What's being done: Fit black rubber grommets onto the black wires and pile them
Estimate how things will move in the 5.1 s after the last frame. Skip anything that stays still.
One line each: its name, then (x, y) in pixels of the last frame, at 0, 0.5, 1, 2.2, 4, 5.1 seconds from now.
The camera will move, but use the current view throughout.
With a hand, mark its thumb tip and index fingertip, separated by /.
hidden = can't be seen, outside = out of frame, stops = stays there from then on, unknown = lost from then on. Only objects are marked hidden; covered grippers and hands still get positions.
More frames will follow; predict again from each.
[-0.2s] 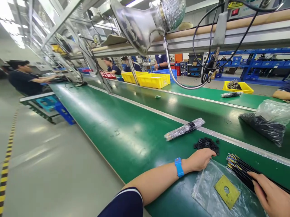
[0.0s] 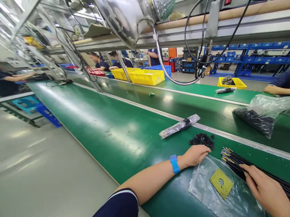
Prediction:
black wire with coloured ends: hidden (257, 172) outside (263, 198) (249, 195) outside
black rubber grommet: hidden hidden (206, 147) (226, 165) (236, 184) hidden
left hand: (207, 153)/(211, 154) (205, 152)/(211, 151) (205, 147)/(207, 147) (228, 167)/(225, 164) (235, 187)/(234, 183) (210, 146)/(212, 144)
right hand: (246, 177)/(240, 166) (250, 173)/(244, 165) (246, 196)/(240, 195) (242, 181)/(235, 179) (239, 191)/(237, 188) outside

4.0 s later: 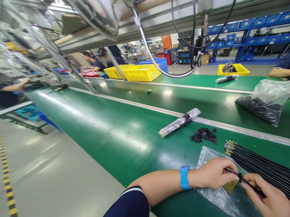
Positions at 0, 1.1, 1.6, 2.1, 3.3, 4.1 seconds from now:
black wire with coloured ends: (254, 187) outside hidden hidden hidden hidden
black wire with coloured ends: hidden hidden hidden (283, 203) (261, 183) (259, 183)
black rubber grommet: hidden hidden hidden (221, 149) (228, 159) (236, 167)
left hand: (239, 180)/(237, 176) (211, 139)/(213, 136) (212, 142)/(214, 142) (223, 153)/(222, 148) (231, 163)/(225, 159) (237, 171)/(231, 165)
right hand: (243, 184)/(241, 180) outside (238, 160)/(237, 159) (246, 185)/(239, 182) (239, 169)/(233, 167) (241, 173)/(239, 179)

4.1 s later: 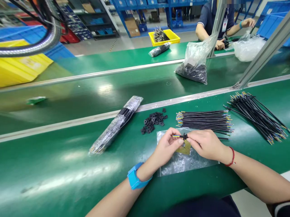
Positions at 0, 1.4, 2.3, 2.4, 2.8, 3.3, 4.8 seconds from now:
black wire with coloured ends: hidden hidden (208, 136) (210, 137) (215, 141) (207, 140) (208, 140)
black rubber grommet: hidden hidden hidden hidden (173, 130) (181, 134) (182, 135)
left hand: (185, 141)/(181, 138) (163, 126)/(163, 127) (166, 127)/(166, 127) (171, 131)/(170, 130) (172, 132)/(173, 132) (181, 137)/(180, 134) (184, 138)/(181, 136)
right hand: (189, 139)/(191, 144) (194, 126)/(195, 126) (199, 139)/(195, 138) (197, 139)/(195, 139) (196, 141)/(192, 143) (194, 137)/(192, 141) (190, 140)/(185, 138)

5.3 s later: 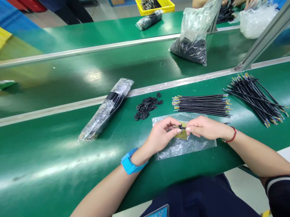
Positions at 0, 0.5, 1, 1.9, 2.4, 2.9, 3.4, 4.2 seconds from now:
black wire with coloured ends: (203, 126) (199, 126) (197, 132) (198, 128) (255, 96) hidden hidden hidden
black rubber grommet: (181, 127) (183, 125) (185, 133) (184, 128) hidden hidden hidden hidden
black wire with coloured ends: hidden hidden hidden hidden hidden hidden (203, 109) (204, 119)
left hand: (182, 130)/(179, 127) (183, 130)/(182, 125) (184, 137)/(186, 141) (183, 132)/(184, 137) (152, 108)/(154, 105) (159, 113)/(162, 114) (161, 115)/(165, 111) (174, 121)/(176, 113)
right hand: (186, 129)/(193, 137) (185, 127)/(189, 134) (186, 135)/(192, 142) (185, 133)/(190, 135) (242, 84)/(241, 85) (190, 111)/(191, 111) (197, 112)/(192, 111) (190, 120)/(187, 122)

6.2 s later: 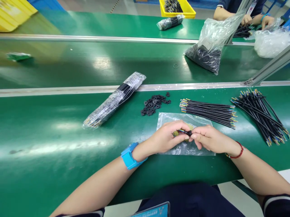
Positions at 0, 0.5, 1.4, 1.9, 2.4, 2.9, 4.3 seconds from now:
black wire with coloured ends: (204, 136) (267, 114) hidden hidden hidden hidden hidden
black wire with coloured ends: hidden hidden (210, 112) (218, 129) (210, 126) (208, 132) (206, 129)
black rubber grommet: hidden hidden hidden hidden (179, 120) (180, 121) (189, 125)
left hand: (189, 136)/(191, 133) (157, 108)/(158, 102) (167, 114)/(169, 113) (170, 121)/(174, 119) (181, 121)/(180, 118) (182, 121)/(180, 119) (188, 130)/(186, 126)
right hand: (190, 135)/(194, 146) (260, 98)/(257, 98) (207, 115)/(198, 108) (201, 129)/(198, 131) (199, 124)/(193, 122) (197, 130)/(191, 129) (192, 129)/(191, 128)

